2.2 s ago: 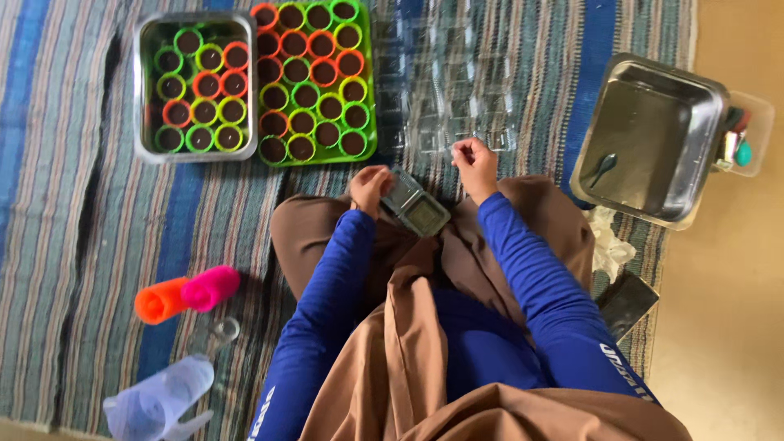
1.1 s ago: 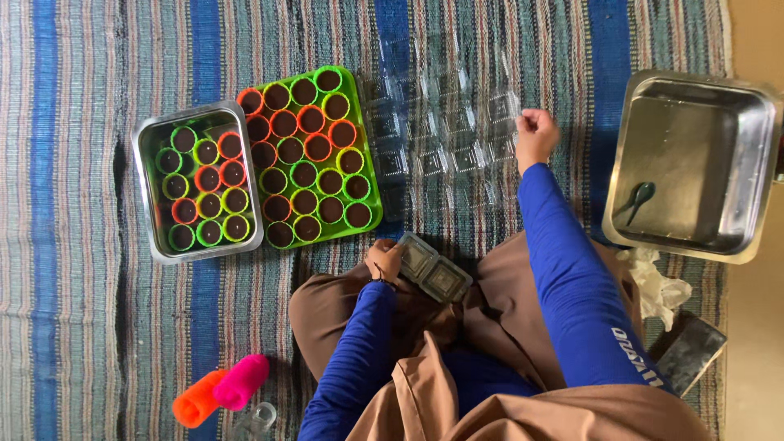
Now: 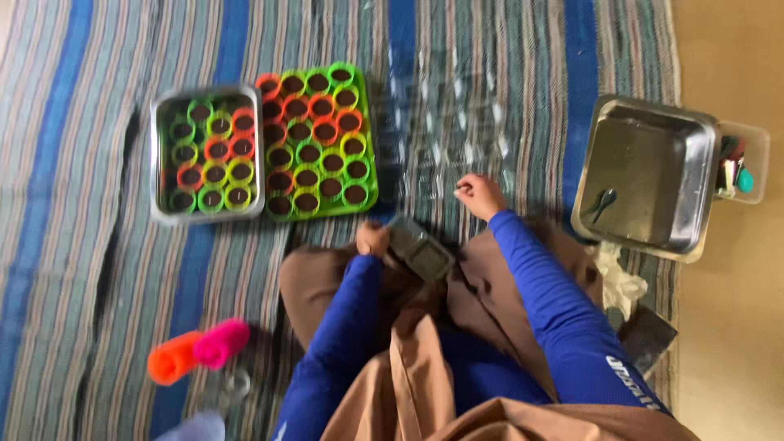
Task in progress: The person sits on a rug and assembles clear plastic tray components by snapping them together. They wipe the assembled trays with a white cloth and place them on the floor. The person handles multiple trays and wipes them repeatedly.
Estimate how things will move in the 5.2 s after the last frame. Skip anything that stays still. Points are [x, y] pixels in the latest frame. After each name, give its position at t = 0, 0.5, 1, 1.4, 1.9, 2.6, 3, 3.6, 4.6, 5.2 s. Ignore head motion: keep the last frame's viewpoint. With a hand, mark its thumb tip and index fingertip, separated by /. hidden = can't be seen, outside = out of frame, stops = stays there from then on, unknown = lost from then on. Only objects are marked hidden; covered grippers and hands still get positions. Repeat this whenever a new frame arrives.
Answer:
white wiping tissue: [608, 263] [608, 263] [608, 263] [608, 263] [608, 263] [603, 251] [600, 252] [642, 253] [406, 225] [409, 228]
left hand: [388, 226]/[383, 223] [382, 226]/[381, 230] [385, 225]/[379, 224] [392, 223]/[389, 223] [417, 237]/[412, 232] [418, 231]/[414, 231] [420, 231]/[414, 232] [427, 230]/[421, 233] [400, 223]/[401, 213] [405, 225]/[408, 216]
right hand: [460, 186]/[461, 182] [430, 246]/[438, 233] [430, 243]/[436, 238] [431, 230]/[434, 228] [427, 232]/[429, 229] [606, 254]/[615, 250] [611, 261]/[612, 259] [665, 260]/[674, 251] [413, 228]/[404, 218] [414, 234]/[407, 230]

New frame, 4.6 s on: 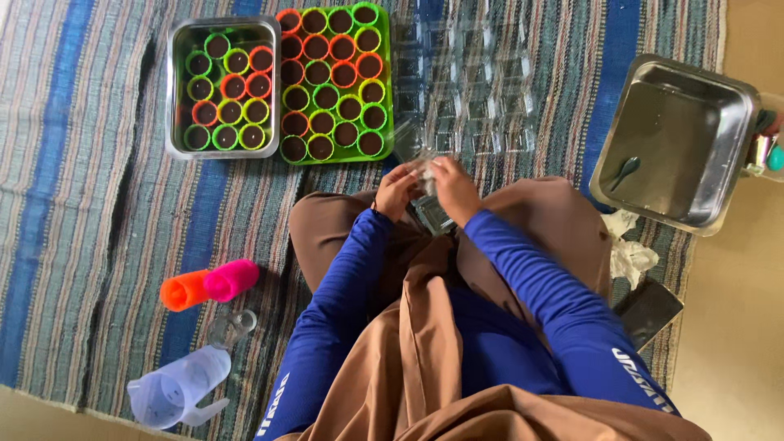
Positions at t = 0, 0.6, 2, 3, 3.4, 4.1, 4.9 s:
clear plastic clamshell tray: [414, 165] [424, 155] [433, 160] [427, 164] [428, 163] [433, 161] [418, 149]
white wiping tissue: [426, 175] [432, 179] [465, 172] [458, 170] [444, 177] [450, 174] [470, 182]
left hand: [421, 170]/[423, 161] [426, 174]/[429, 165] [429, 172]/[429, 171] [427, 175]/[421, 172] [430, 179]/[419, 179] [433, 179]/[422, 181] [420, 173]/[411, 176]
right hand: [434, 176]/[426, 166] [434, 183]/[427, 179] [449, 175]/[456, 173] [450, 172]/[448, 155] [439, 184]/[435, 163] [437, 184]/[444, 171] [464, 152]/[464, 161]

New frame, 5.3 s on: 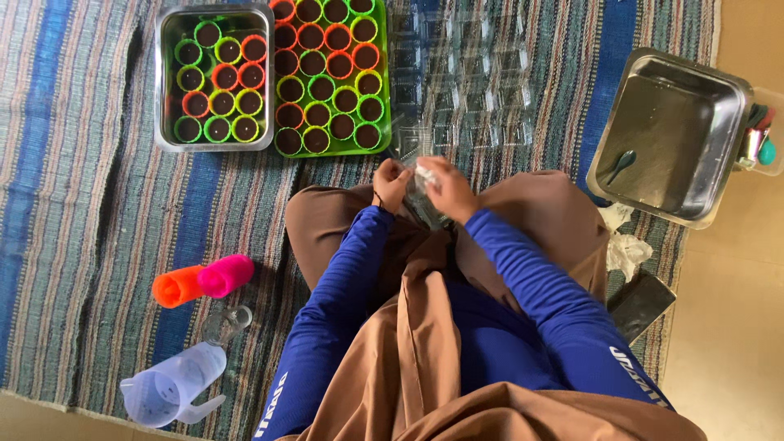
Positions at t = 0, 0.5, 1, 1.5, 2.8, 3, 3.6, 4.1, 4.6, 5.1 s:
clear plastic clamshell tray: [409, 157] [414, 170] [395, 145] [404, 147] [404, 151] [403, 150] [411, 153] stops
white wiping tissue: [425, 176] [410, 187] [453, 161] [422, 168] [428, 174] [423, 173] [427, 174] [428, 174] [422, 178] [432, 169]
left hand: [411, 169]/[404, 171] [400, 169]/[397, 169] [402, 158]/[401, 159] [402, 154]/[414, 153] [401, 159]/[404, 158] [401, 158]/[406, 157] [408, 167]/[421, 160] [410, 163]/[423, 157] [412, 163]/[418, 163] [411, 159]/[412, 158]
right hand: [423, 181]/[419, 158] [419, 197]/[413, 194] [461, 153]/[457, 139] [431, 175]/[427, 162] [437, 163]/[434, 157] [436, 167]/[429, 156] [430, 178]/[426, 156] [422, 174]/[434, 181] [424, 187]/[421, 179] [425, 177]/[428, 173]

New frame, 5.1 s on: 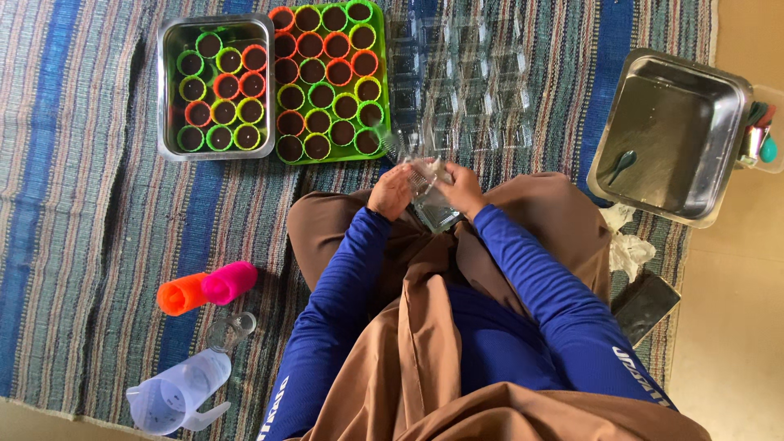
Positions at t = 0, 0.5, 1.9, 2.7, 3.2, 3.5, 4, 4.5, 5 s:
white wiping tissue: [435, 174] [438, 176] [440, 171] [452, 177] [424, 188] [431, 195] [459, 167] [422, 172] [423, 177]
left hand: [414, 165]/[415, 163] [411, 163]/[418, 162] [425, 179]/[427, 186] [394, 157]/[404, 155] [406, 162]/[421, 156] [411, 161]/[424, 155] [393, 154]/[404, 156] [404, 164]/[419, 159] [405, 168]/[422, 167]
right hand: [428, 182]/[431, 177] [431, 174]/[441, 182] [431, 176]/[438, 172] [449, 153]/[449, 167] [421, 176]/[421, 169] [425, 178]/[425, 177] [440, 169]/[453, 162] [424, 188]/[427, 176] [422, 188]/[434, 187]

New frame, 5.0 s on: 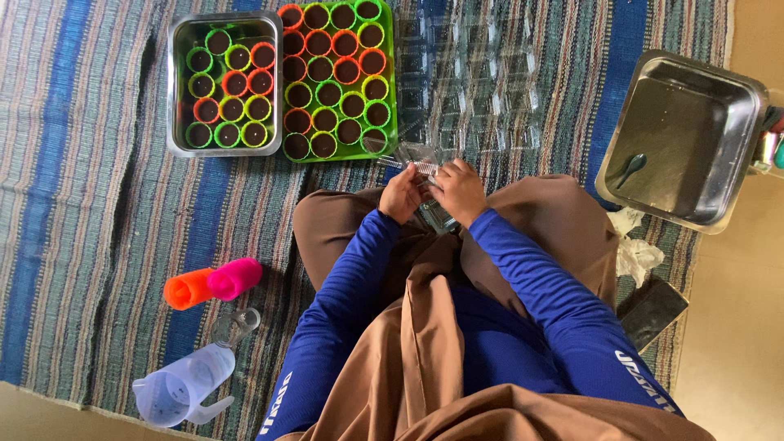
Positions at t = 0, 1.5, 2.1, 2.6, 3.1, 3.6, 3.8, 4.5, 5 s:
clear plastic clamshell tray: [421, 159] [418, 147] [426, 145] [424, 142] [424, 154] [422, 154] [422, 151] [428, 157] [426, 156]
clear plastic clamshell tray: hidden [391, 146] [406, 153] [396, 148] [398, 150] [395, 149] [390, 149] hidden hidden
white wiping tissue: [429, 174] [476, 170] [460, 166] [459, 162] [456, 164] [464, 165] [457, 168] [454, 181] [468, 161]
left hand: [411, 165]/[429, 164] [400, 156]/[424, 149] [409, 161]/[433, 159] [403, 157]/[429, 155] [407, 160]/[434, 160] [405, 159]/[419, 156] [404, 157]/[423, 154] [422, 160]/[429, 164] [416, 161]/[420, 166]
right hand: [428, 185]/[440, 185] [495, 138]/[481, 144] [475, 155]/[477, 145] [455, 167]/[463, 154] [449, 165]/[461, 160] [465, 162]/[468, 157] [462, 157]/[458, 161] [440, 178]/[448, 177] [459, 155]/[465, 156]

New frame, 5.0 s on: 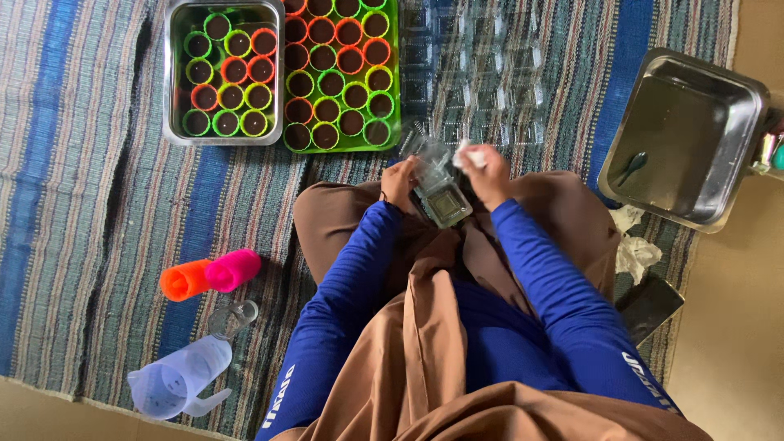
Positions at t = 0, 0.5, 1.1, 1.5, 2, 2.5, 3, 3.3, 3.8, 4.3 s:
clear plastic clamshell tray: [426, 151] [429, 151] [427, 148] [431, 157] [445, 143] [522, 70] [534, 5] [529, 21] [517, 23] [517, 23]
clear plastic clamshell tray: hidden hidden hidden [411, 149] [419, 154] [429, 161] [443, 145] [442, 143] [438, 141] [450, 159]
white wiping tissue: [469, 157] [456, 170] [478, 158] [483, 167] [481, 166] [533, 107] [551, 23] [545, 31] [523, 67] [483, 172]
left hand: [416, 156]/[420, 161] [435, 163]/[435, 168] [415, 157]/[418, 161] [425, 159]/[424, 163] [432, 161]/[428, 163] [437, 153]/[435, 150] [444, 143]/[444, 140] [443, 146]/[444, 144] [438, 143]/[438, 136] [447, 161]/[447, 143]
right hand: [460, 151]/[466, 151] [444, 163]/[448, 167] [472, 149]/[477, 149] [476, 149]/[476, 146] [465, 156]/[468, 153] [534, 91]/[539, 87] [550, 6]/[552, 3] [542, 25]/[544, 17] [521, 49]/[528, 42] [467, 170]/[473, 162]

